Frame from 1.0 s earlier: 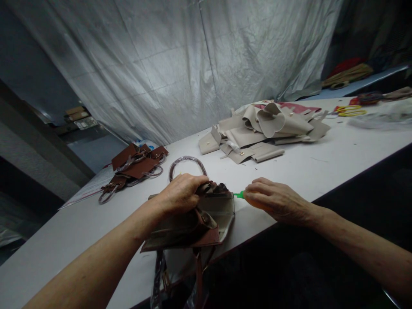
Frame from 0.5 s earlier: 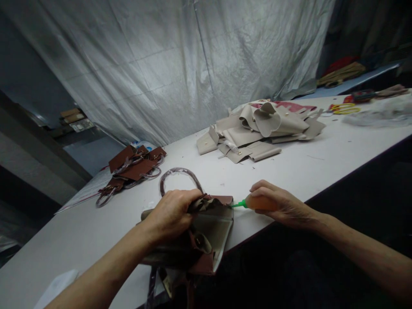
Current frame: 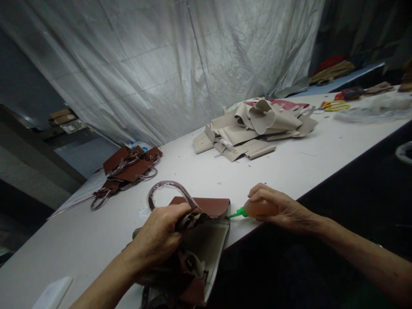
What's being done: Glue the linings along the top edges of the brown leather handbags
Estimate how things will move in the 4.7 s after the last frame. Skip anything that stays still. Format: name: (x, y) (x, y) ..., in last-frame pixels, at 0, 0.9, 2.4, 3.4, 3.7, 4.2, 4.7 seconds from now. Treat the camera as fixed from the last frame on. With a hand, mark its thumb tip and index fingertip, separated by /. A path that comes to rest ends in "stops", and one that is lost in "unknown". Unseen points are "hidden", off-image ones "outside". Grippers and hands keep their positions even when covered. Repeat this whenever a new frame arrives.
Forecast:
brown leather handbag with olive lining: (192, 243) (194, 246) (197, 250) (196, 253) (197, 254) (197, 255) (197, 261)
glue bottle with green nozzle: (257, 209) (260, 210) (264, 224) (266, 235) (270, 244) (273, 256) hidden
left hand: (184, 228)/(197, 225) (184, 256)/(190, 253) (188, 262)/(192, 258) (189, 265)/(194, 261) (187, 266)/(193, 260) stops
right hand: (256, 216)/(252, 205) (258, 220)/(254, 208) (262, 233)/(258, 221) (264, 245)/(259, 232) (268, 251)/(261, 238) (274, 260)/(263, 251) unknown

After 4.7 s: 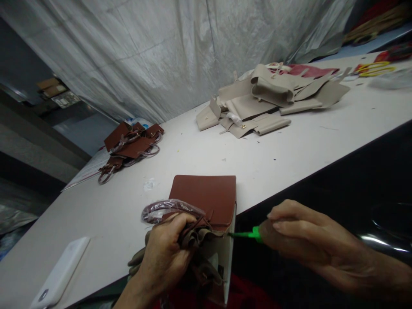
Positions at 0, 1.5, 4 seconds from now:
brown leather handbag with olive lining: (201, 230) (203, 231) (232, 190)
glue bottle with green nozzle: hidden (288, 260) (234, 116)
left hand: (191, 236)/(198, 229) (192, 236)/(199, 227) (172, 238)/(170, 239)

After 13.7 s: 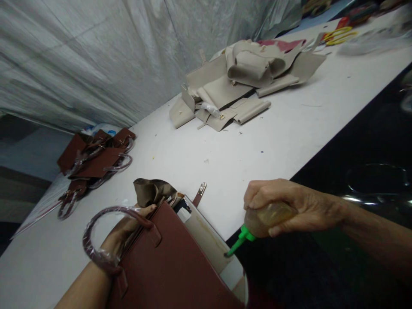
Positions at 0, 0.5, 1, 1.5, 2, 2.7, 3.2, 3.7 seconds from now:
brown leather handbag with olive lining: (177, 262) (165, 274) (132, 308) (139, 290) (142, 280) (144, 270) (141, 282) (142, 302)
glue bottle with green nozzle: (265, 218) (276, 231) (254, 205) (245, 202) (233, 191) (238, 195) (242, 206) (248, 207)
right hand: (271, 235)/(256, 217) (279, 255)/(265, 232) (249, 215)/(244, 204) (239, 212)/(239, 201) (230, 202)/(231, 189) (231, 205)/(231, 191) (239, 214)/(234, 196) (247, 218)/(241, 200)

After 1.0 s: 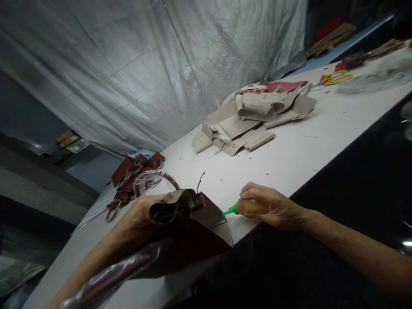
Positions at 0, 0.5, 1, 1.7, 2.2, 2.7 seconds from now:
brown leather handbag with olive lining: (183, 236) (183, 237) (183, 236) (183, 235) (182, 239) (182, 249)
glue bottle with green nozzle: (249, 206) (245, 206) (237, 198) (241, 201) (243, 208) (247, 209)
left hand: (175, 212)/(178, 212) (180, 220)/(178, 220) unknown
right hand: (247, 213)/(243, 205) (241, 212)/(241, 205) (235, 205)/(236, 197) (236, 207)/(236, 199) (240, 212)/(238, 202) (246, 215)/(243, 205)

